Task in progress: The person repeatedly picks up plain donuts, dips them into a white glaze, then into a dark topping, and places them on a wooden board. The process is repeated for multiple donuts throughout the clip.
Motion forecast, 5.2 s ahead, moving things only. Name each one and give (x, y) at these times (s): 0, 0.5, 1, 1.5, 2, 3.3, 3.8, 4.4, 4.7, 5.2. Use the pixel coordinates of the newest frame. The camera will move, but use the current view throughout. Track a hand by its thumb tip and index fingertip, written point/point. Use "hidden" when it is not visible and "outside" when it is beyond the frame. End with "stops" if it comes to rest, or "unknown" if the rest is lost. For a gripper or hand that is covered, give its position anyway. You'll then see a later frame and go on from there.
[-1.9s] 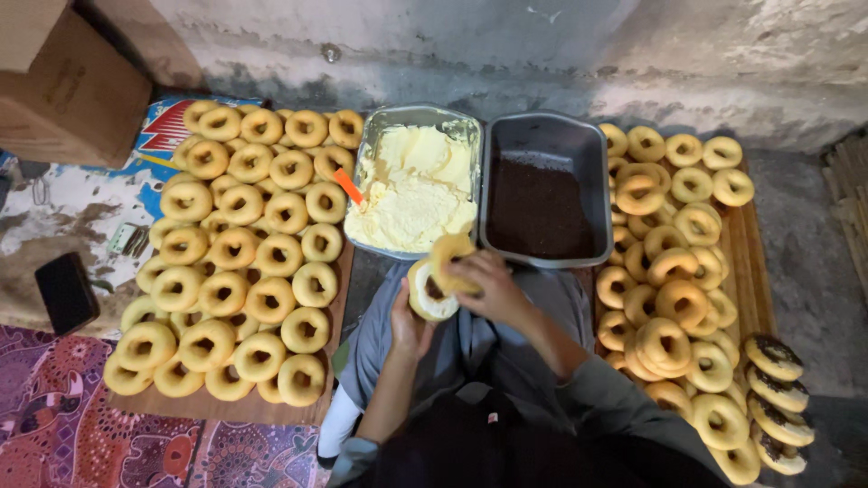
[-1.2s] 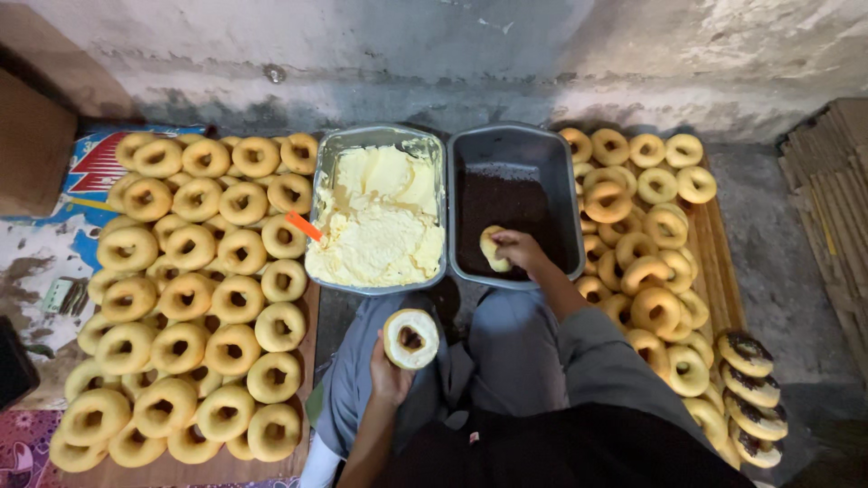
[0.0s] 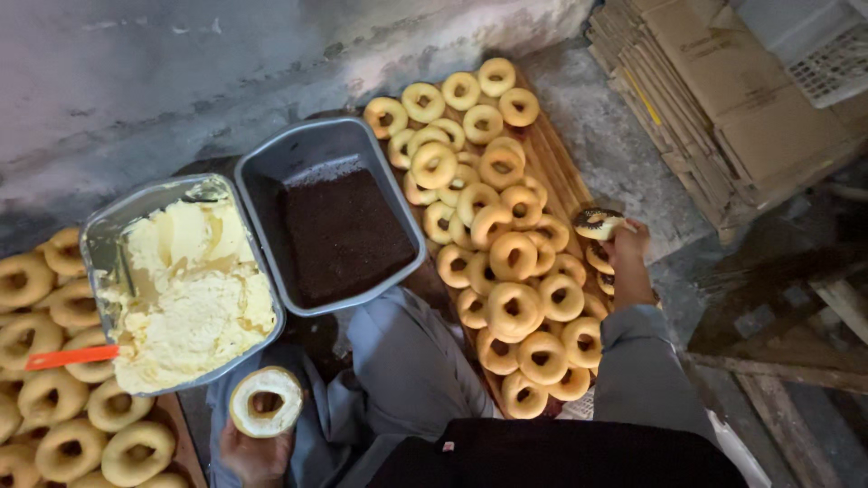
ring donut: (264, 403) (336, 378) (372, 242) (352, 253) (557, 204) (586, 201) stops
ring donut: (513, 309) (513, 309) (513, 309) (513, 309) (513, 309) (513, 309) (513, 309) (513, 309) (500, 330) (591, 325)
left hand: (225, 419)/(249, 391) (303, 378)/(328, 360) (250, 389)/(273, 370) (225, 407)/(248, 384) (223, 396)/(247, 372) (231, 388)/(257, 362) (233, 385)/(259, 360) (227, 393)/(253, 368) (229, 396)/(255, 373) (234, 402)/(257, 379)
right hand: (613, 226)/(627, 212) (534, 263)/(535, 251) (372, 252)/(367, 239) (359, 252)/(349, 246) (579, 220)/(575, 202) (569, 218)/(612, 188) (580, 224)/(618, 190) (525, 303)/(542, 284) (505, 330)/(519, 305) (599, 322)/(618, 321)

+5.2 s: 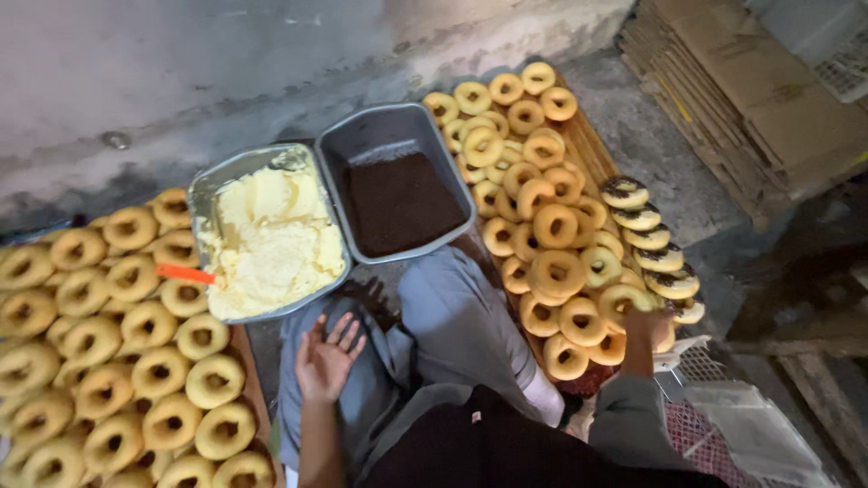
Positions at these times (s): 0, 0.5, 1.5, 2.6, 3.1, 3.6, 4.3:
ring donut: (623, 305) (441, 291) (266, 271) (291, 284) (381, 220) (411, 225) (609, 167)
ring donut: (631, 312) (398, 332) (261, 353) (298, 329) (337, 317) (353, 323) (348, 317)
left hand: (304, 335)/(323, 319) (364, 326)/(393, 310) (228, 377)/(243, 344) (260, 338)/(282, 314) (299, 320)/(325, 300) (317, 325)/(342, 307) (314, 314)/(345, 292)
right hand: (630, 299)/(648, 300) (432, 305)/(434, 283) (267, 300)/(248, 292) (297, 327)/(271, 314) (383, 239)/(373, 220) (421, 215)/(412, 208) (620, 172)/(632, 159)

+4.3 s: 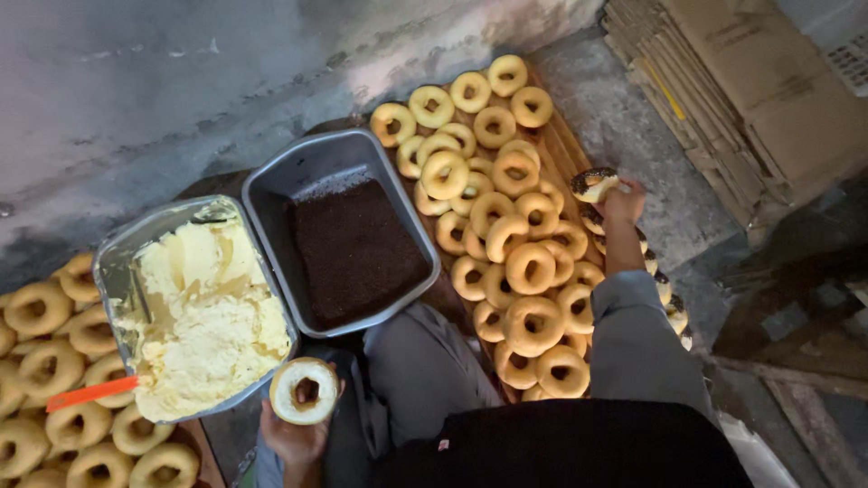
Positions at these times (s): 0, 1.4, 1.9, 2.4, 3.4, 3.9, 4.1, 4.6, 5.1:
ring donut: (304, 390) (367, 277) (540, 218) (580, 172) stops
ring donut: (530, 106) (530, 106) (530, 106) (530, 106) (530, 106) (530, 106) (547, 116) (486, 160) (308, 383)
ring donut: (507, 75) (507, 75) (507, 75) (507, 75) (507, 75) (507, 75) (517, 88) (491, 126) (312, 385)
left hand: (260, 402)/(296, 366) (282, 397)/(304, 378) (275, 391)/(300, 371) (282, 377)/(309, 353) (279, 378)/(309, 351) (274, 375)/(308, 347) (276, 373)/(310, 348) (279, 371)/(318, 347) (276, 393)/(305, 364)
right hand: (606, 192)/(620, 176) (374, 288)/(360, 275) (565, 229)/(558, 216) (598, 167)/(605, 162) (542, 137)/(583, 99) (496, 101)/(522, 74) (502, 102)/(525, 78) (450, 186)/(457, 161) (304, 382)/(305, 357)

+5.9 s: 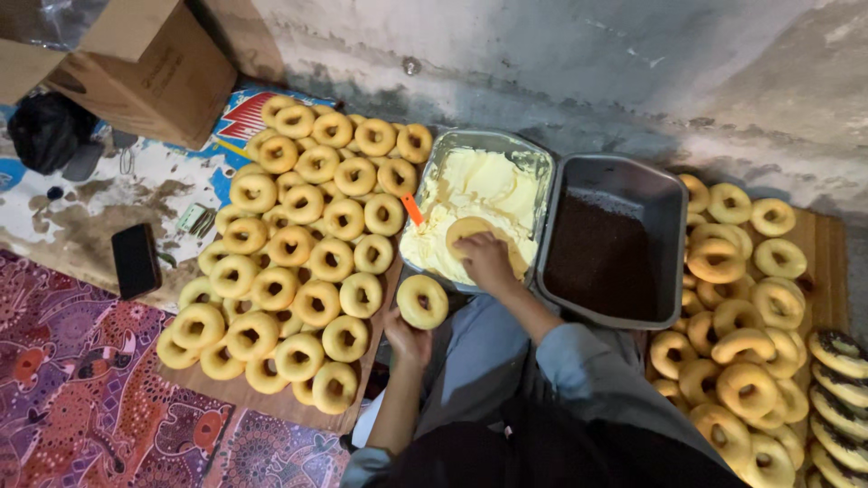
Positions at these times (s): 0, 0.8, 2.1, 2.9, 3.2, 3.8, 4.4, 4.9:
ring donut: (471, 237) (440, 283) (595, 281) outside (845, 324) stops
ring donut: (422, 301) (425, 297) (503, 327) (502, 323) (506, 324) (562, 370) (596, 288) (773, 321)
left hand: (391, 302)/(413, 288) (395, 292)/(426, 280) (478, 310)/(507, 311) (487, 303)/(511, 303) (496, 309)/(517, 304) (562, 331)/(572, 335) (504, 314)/(525, 316) (504, 306)/(530, 307)
right hand: (463, 262)/(454, 245) (447, 305)/(437, 286) (596, 298)/(587, 282) outside outside (600, 350)/(578, 343) (605, 305)/(593, 291) (813, 339)/(813, 324)

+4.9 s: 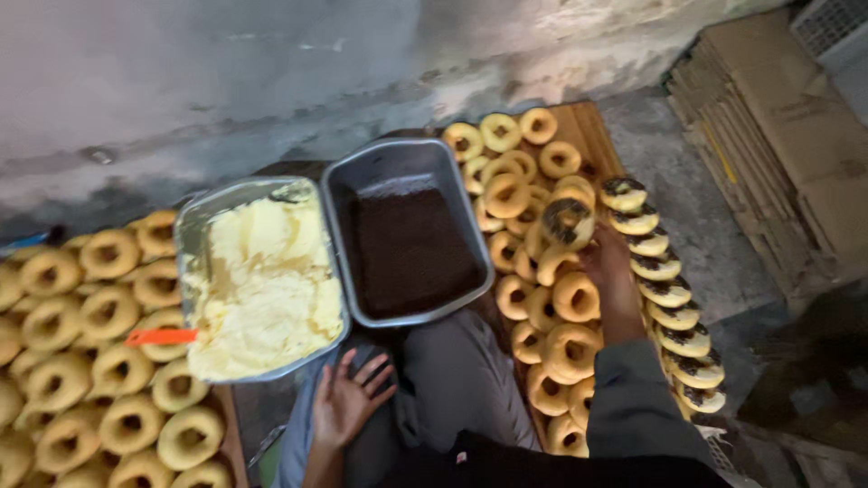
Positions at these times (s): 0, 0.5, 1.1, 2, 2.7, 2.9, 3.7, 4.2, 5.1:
ring donut: (567, 222) (612, 166) stops
ring donut: (559, 160) (559, 160) (557, 156) (466, 190) (279, 398) (260, 313) (250, 383) (251, 393) (302, 391)
ring donut: (537, 126) (537, 126) (537, 126) (439, 189) (281, 408) (272, 396) (243, 404) (252, 402) (330, 382)
left hand: (326, 367)/(352, 352) (331, 360)/(362, 343) (330, 354)/(364, 334) (344, 358)/(370, 334) (236, 428)/(264, 397) (222, 427)/(241, 397) (193, 435)/(220, 396) (203, 422)/(234, 392) (281, 444)/(282, 414)
right hand: (593, 227)/(588, 214) (624, 161)/(638, 154) (564, 141)/(582, 135) (472, 196)/(469, 185) (285, 431)/(263, 412) (259, 348)/(239, 335) (253, 410)/(226, 404) (259, 418)/(228, 404) (321, 398)/(319, 378)

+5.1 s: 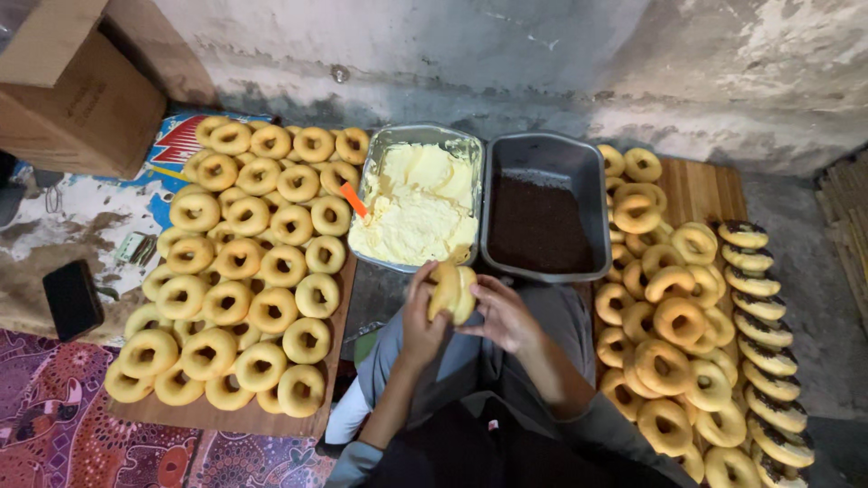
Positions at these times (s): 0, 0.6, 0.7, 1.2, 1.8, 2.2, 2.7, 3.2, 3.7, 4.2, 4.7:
ring donut: (445, 290) (456, 294) (466, 273) (407, 233) (462, 260) (522, 245) (538, 248) (541, 248) (516, 248) (557, 257) (763, 297)
ring donut: (464, 296) (436, 301) (436, 300) (373, 312) (435, 290) (485, 319) (487, 317) (489, 308) (489, 306) (488, 308) (481, 313)
left hand: (443, 304)/(439, 291) (410, 284)/(440, 275) (407, 289)/(436, 278) (338, 314)/(364, 295) (411, 279)/(436, 269) (464, 298)/(489, 301) (467, 297)/(495, 301) (469, 288)/(499, 293) (466, 287)/(497, 290) (466, 289)/(496, 292) (460, 289)/(489, 297)
right hand: (472, 291)/(468, 282) (465, 320)/(460, 293) (462, 305)/(459, 279) (404, 259)/(396, 238) (459, 294)/(461, 261) (522, 241)/(525, 224) (556, 243)/(547, 234) (565, 239)/(552, 233) (519, 237)/(518, 229) (585, 257)/(574, 244) (782, 308)/(794, 293)

